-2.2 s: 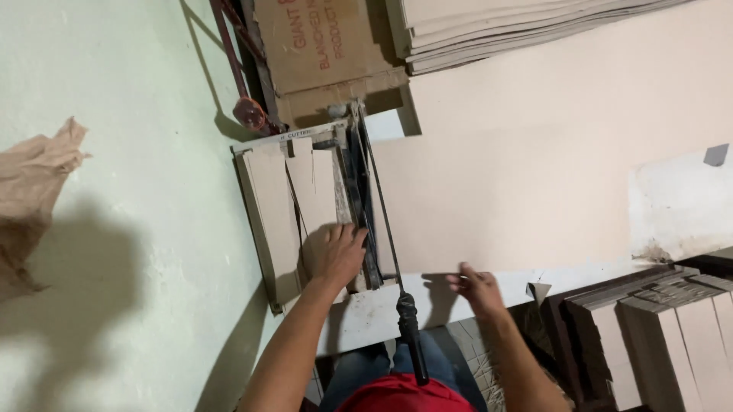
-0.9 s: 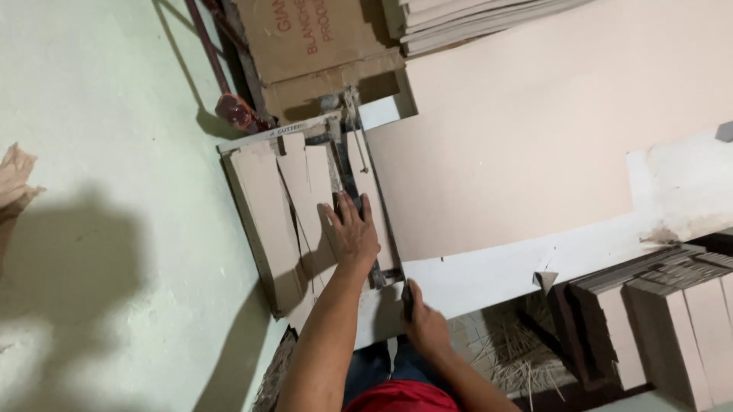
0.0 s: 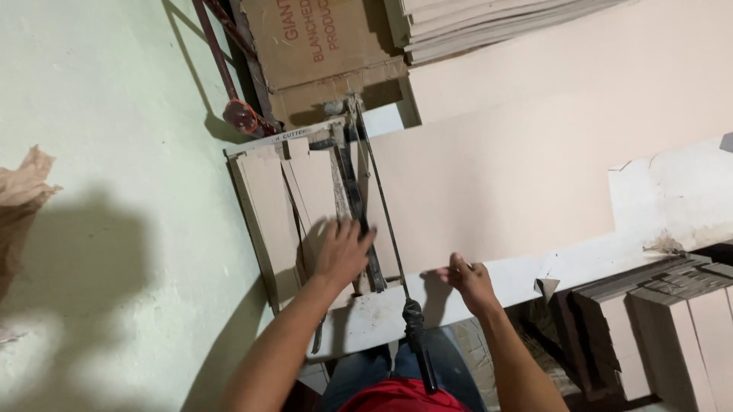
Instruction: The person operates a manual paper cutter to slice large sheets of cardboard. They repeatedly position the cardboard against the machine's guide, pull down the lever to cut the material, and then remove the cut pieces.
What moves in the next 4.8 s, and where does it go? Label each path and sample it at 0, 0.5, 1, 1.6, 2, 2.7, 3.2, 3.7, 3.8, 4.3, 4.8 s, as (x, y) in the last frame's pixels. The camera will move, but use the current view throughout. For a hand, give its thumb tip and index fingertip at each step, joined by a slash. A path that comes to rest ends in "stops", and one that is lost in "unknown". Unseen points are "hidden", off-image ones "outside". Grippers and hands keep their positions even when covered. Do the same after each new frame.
paper cutter lever with black handle: (395, 250) (392, 233) (392, 236) (396, 254) (396, 254) (391, 236) (388, 227) (393, 242) stops
large cardboard sheet: (487, 189) (490, 189) (490, 189) (494, 193) (477, 184) (479, 175) (479, 175) (479, 175) (479, 175) (486, 172) (633, 289)
narrow cardboard strip: hidden hidden (373, 202) (328, 224) (321, 209) (321, 209) (321, 209) (321, 209) (321, 209) hidden hidden
narrow cardboard strip: hidden hidden hidden hidden hidden hidden (370, 193) (371, 195) (369, 202) (324, 210) (321, 208)
left hand: (371, 257)/(371, 232) (378, 257)/(362, 236) (383, 257)/(372, 200) (354, 278)/(354, 283) (378, 238)/(364, 220) (381, 256)/(360, 199) (382, 252)/(368, 197) (379, 264)/(393, 248) (385, 268)/(386, 274) (347, 279)/(348, 275) (351, 257)/(329, 228)
right hand: (455, 256)/(452, 270) (399, 328)/(416, 284) (400, 334)/(423, 288) (497, 246)/(496, 256) (470, 247)/(464, 259) (385, 337)/(412, 285) (402, 316)/(412, 286) (419, 313)/(417, 288) (433, 303)/(418, 291) (515, 228)/(523, 236) outside

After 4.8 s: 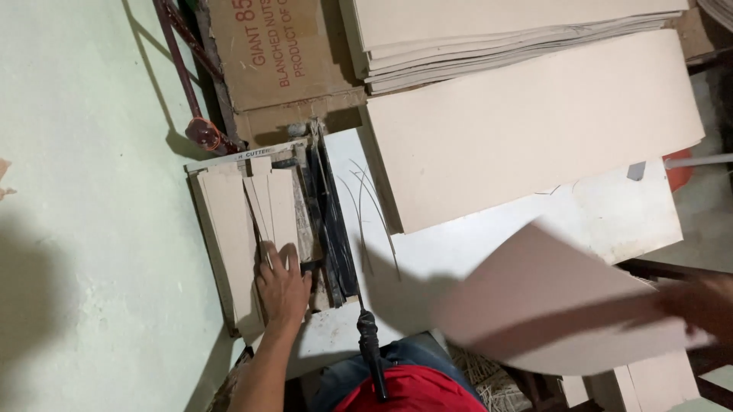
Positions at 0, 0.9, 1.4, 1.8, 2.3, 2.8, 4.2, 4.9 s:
paper cutter lever with black handle: (352, 263) (352, 263) (352, 263) (352, 263) (349, 252) (347, 246) (352, 267) (352, 257)
large cardboard sheet: (567, 300) (478, 205) (425, 213) (420, 202) (422, 199) (422, 199) (427, 218) (421, 202)
narrow cardboard strip: hidden hidden hidden hidden hidden (330, 217) (278, 230) (278, 228)
left hand: (310, 273)/(289, 245) (313, 275)/(310, 245) (321, 277)/(322, 251) (343, 260)/(333, 217) (335, 263)/(316, 255) (336, 265)/(327, 211) (297, 290)/(310, 278) (342, 270)/(330, 214)
right hand: (731, 302)/(729, 303) (455, 262)/(461, 271) (400, 281)/(398, 292) (393, 267)/(388, 278) (335, 351)/(366, 294) (357, 337)/(366, 309) (429, 275)/(432, 287) (359, 323)/(373, 295)

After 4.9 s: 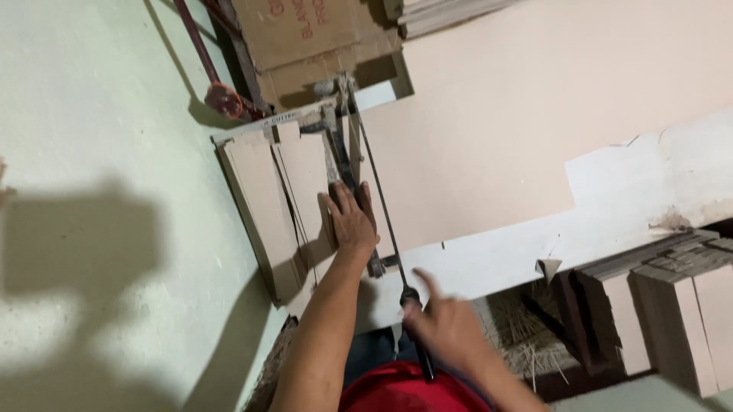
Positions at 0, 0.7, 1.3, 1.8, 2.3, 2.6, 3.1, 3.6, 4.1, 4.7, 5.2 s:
paper cutter lever with black handle: (391, 229) (385, 210) (388, 227) (390, 234) (390, 234) (390, 234) (384, 210) (384, 212) (392, 235) (392, 235) (391, 225)
large cardboard sheet: (463, 162) (463, 162) (463, 162) (463, 162) (458, 162) (457, 163) (457, 163) (457, 163) (457, 163) (446, 170) (445, 167)
narrow cardboard strip: hidden (366, 184) (366, 184) (318, 206) (310, 199) (310, 199) (310, 199) (310, 199) (310, 199) hidden hidden
narrow cardboard strip: hidden hidden hidden hidden hidden hidden (366, 181) (366, 181) (342, 205) (312, 198) (312, 198)
left hand: (379, 240)/(364, 181) (373, 241)/(365, 184) (378, 239)/(374, 188) (352, 271)/(353, 272) (367, 241)/(367, 217) (379, 237)/(358, 193) (379, 241)/(364, 186) (379, 242)/(364, 187) (370, 274)/(367, 279) (373, 238)/(364, 203) (380, 241)/(352, 192)
right hand: (402, 303)/(415, 270) (402, 310)/(413, 273) (396, 331)/(421, 275) (477, 227)/(491, 231) (456, 234)/(451, 247) (442, 244)/(439, 258) (411, 311)/(414, 272) (402, 313)/(412, 273) (463, 245)/(469, 248) (450, 236)/(448, 247) (386, 325)/(412, 275)

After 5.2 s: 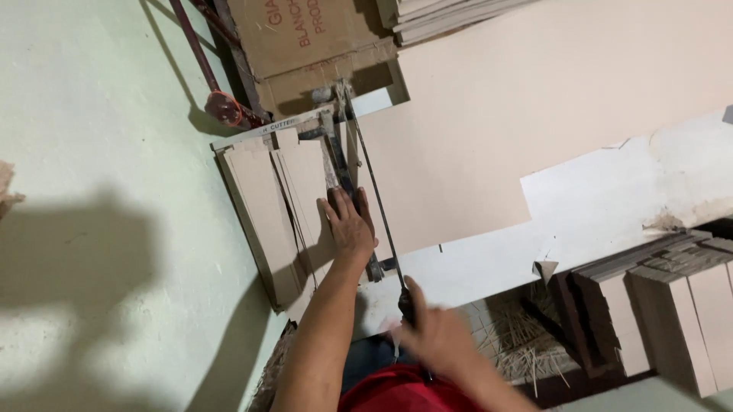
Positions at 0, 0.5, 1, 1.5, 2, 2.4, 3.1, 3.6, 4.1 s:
large cardboard sheet: (438, 172) (438, 172) (438, 172) (441, 177) (424, 172) (426, 173) (426, 173) (426, 173) (419, 190)
narrow cardboard strip: hidden (362, 189) (361, 191) (313, 204) (310, 207) (310, 207) (310, 207) (310, 207) hidden
narrow cardboard strip: hidden hidden hidden hidden hidden hidden (361, 190) (347, 209) (297, 213)
left hand: (377, 245)/(349, 197) (375, 245)/(359, 190) (372, 249)/(389, 218) (343, 282)/(349, 268) (379, 245)/(357, 199) (374, 246)/(353, 194) (376, 247)/(359, 192) (370, 274)/(368, 280) (357, 255)/(356, 234)
right hand: (384, 328)/(409, 278) (399, 309)/(409, 275) (412, 314)/(415, 278) (468, 232)/(470, 244) (437, 235)/(432, 250) (379, 342)/(408, 279) (401, 317)/(407, 278) (445, 247)/(450, 250) (443, 250)/(440, 261)

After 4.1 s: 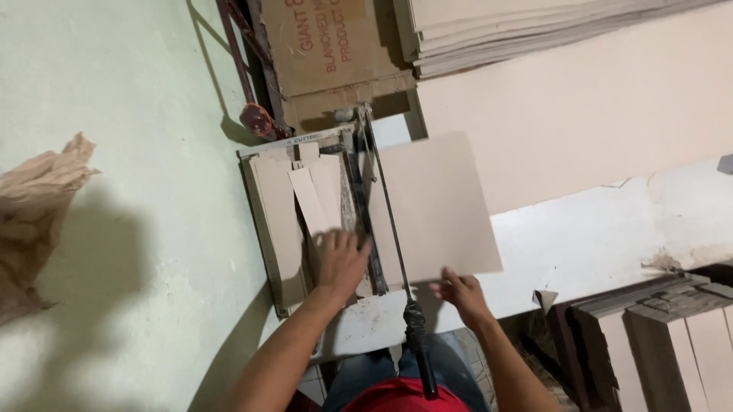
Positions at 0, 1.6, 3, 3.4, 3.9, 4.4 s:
paper cutter lever with black handle: (399, 254) (399, 254) (391, 236) (399, 237) (399, 260) (399, 260)
large cardboard sheet: (431, 209) (433, 196) (433, 196) (433, 196) (433, 196) (431, 227)
narrow cardboard strip: hidden (350, 217) (331, 213) (331, 213) (331, 213) hidden
narrow cardboard strip: hidden hidden (378, 203) (378, 203) (357, 222) (330, 215)
left hand: (368, 265)/(368, 244) (376, 284)/(372, 286) (384, 256)/(372, 203) (387, 257)/(375, 204) (379, 284)/(375, 289) (360, 271)/(362, 265)
right hand: (449, 268)/(445, 280) (456, 260)/(469, 264) (414, 332)/(414, 292) (405, 331)/(416, 292) (463, 264)/(475, 245) (469, 272)/(472, 253)

